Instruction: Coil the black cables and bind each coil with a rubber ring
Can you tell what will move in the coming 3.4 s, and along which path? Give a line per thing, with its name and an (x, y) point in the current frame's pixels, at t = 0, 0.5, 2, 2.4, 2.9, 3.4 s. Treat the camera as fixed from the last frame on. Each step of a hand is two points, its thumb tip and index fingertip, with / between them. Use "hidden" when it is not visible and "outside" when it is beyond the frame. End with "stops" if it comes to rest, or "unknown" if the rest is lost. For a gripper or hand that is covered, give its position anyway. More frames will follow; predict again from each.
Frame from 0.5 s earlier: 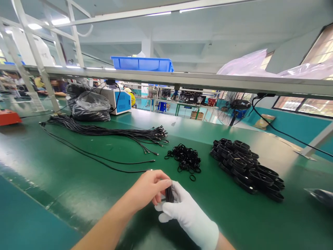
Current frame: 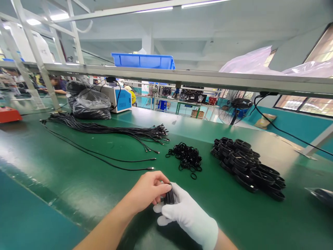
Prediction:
black rubber ring: hidden hidden hidden hidden (171, 199) (167, 190)
left hand: (170, 186)/(169, 186) (164, 177)/(164, 184) (159, 189)/(166, 189) (158, 184)/(163, 179) (164, 193)/(172, 181) (157, 176)/(161, 172)
right hand: (160, 212)/(159, 192) (164, 208)/(161, 191) (162, 224)/(159, 194) (165, 213)/(162, 186) (178, 195)/(155, 206) (165, 204)/(163, 187)

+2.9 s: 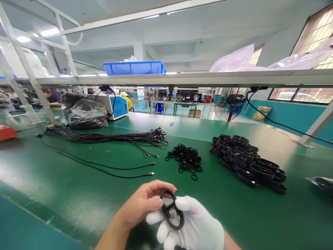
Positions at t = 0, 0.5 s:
black cable: (172, 209) (168, 197)
black rubber ring: (171, 206) (168, 196)
left hand: (164, 200)/(171, 187) (156, 183)/(161, 179)
right hand: (178, 202)/(155, 215) (166, 212)/(163, 193)

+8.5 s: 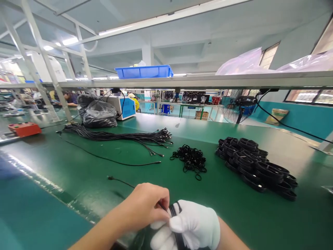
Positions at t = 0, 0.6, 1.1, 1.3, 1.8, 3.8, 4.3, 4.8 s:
black cable: (175, 222) (181, 195) (170, 217) (171, 218) (174, 215) hidden (178, 210) (172, 205)
left hand: (165, 215)/(164, 212) (160, 210)/(167, 214) (165, 216)/(162, 207) (167, 214)/(164, 206) (163, 197)/(171, 198) unknown
right hand: (173, 223)/(158, 231) (181, 176)/(174, 172) (166, 220)/(156, 215) (163, 228)/(155, 222) (168, 210)/(157, 220) unknown

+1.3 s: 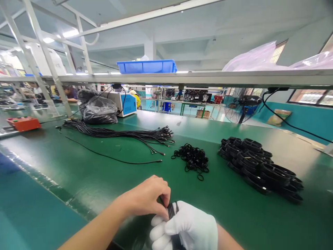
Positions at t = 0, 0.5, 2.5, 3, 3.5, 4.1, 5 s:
black cable: (173, 221) (177, 218) hidden (182, 213) (176, 207) (176, 205) (177, 204)
left hand: (169, 216)/(166, 207) (166, 198)/(174, 200) unknown
right hand: (166, 232)/(157, 225) (171, 213)/(159, 222) unknown

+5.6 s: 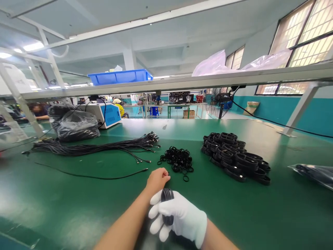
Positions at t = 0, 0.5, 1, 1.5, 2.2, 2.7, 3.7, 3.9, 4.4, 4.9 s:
black cable: (168, 205) (168, 192) (159, 199) (161, 207) (157, 205) (166, 205) (153, 206) (154, 207) (155, 202) (158, 202)
black rubber ring: (168, 174) (156, 203) (155, 210) (154, 218) (149, 210) (161, 218) (154, 207) (154, 209) (155, 213) (155, 217)
left hand: (170, 175)/(168, 174) (161, 203)/(156, 209) unknown
right hand: (158, 210)/(153, 201) (158, 202)/(160, 192) (159, 209)/(157, 200) (148, 230)/(149, 194) (156, 229)/(151, 208) (164, 242)/(157, 206) (151, 218)/(146, 203) (149, 226)/(147, 199) (150, 226)/(152, 187) (153, 226)/(152, 192)

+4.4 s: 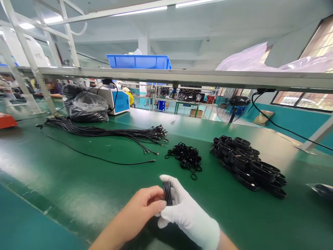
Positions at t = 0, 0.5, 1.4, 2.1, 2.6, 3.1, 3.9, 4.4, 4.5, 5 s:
black cable: (168, 194) (170, 195) (165, 197) (163, 202) (162, 199) (167, 200) (167, 195) (166, 196) (166, 196) (168, 192)
left hand: (165, 203)/(168, 208) (166, 206)/(163, 217) (168, 202)/(161, 205) (154, 196)/(165, 192) (154, 193)/(164, 190) (162, 200)/(165, 204) (159, 189)/(166, 190) (157, 186)/(167, 186) (157, 186)/(167, 186) (159, 186)/(164, 183)
right hand: (162, 217)/(163, 179) (164, 217)/(163, 184) (160, 226)/(157, 191) (156, 232)/(154, 201) (154, 225)/(152, 198) (166, 217)/(158, 197) (163, 212)/(156, 193) (159, 217)/(157, 195) (160, 217)/(156, 194) (164, 208)/(159, 190)

